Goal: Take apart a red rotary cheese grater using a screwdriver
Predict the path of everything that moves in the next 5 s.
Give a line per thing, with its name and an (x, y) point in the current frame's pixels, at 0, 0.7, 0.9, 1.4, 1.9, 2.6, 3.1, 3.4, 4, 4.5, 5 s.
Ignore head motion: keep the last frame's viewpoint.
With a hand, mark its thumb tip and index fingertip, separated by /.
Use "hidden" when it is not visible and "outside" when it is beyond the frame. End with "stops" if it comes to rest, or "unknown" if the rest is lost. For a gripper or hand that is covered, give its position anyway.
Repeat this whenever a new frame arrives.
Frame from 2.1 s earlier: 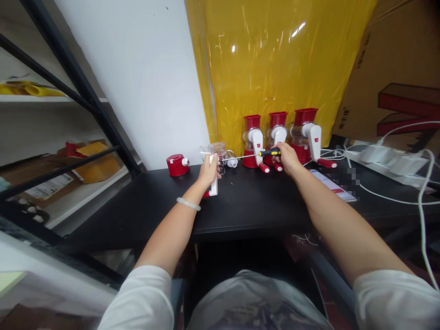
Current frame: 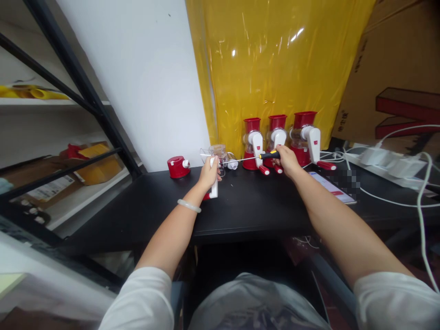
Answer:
right hand: (273, 143)/(275, 151) (274, 143)/(274, 150) (273, 145)/(275, 150) (274, 142)/(274, 151) (281, 138)/(275, 151) (280, 139)/(276, 151) (273, 147)/(274, 150) (278, 138)/(275, 151) (273, 147)/(275, 150) (272, 143)/(274, 151) (277, 140)/(274, 152)

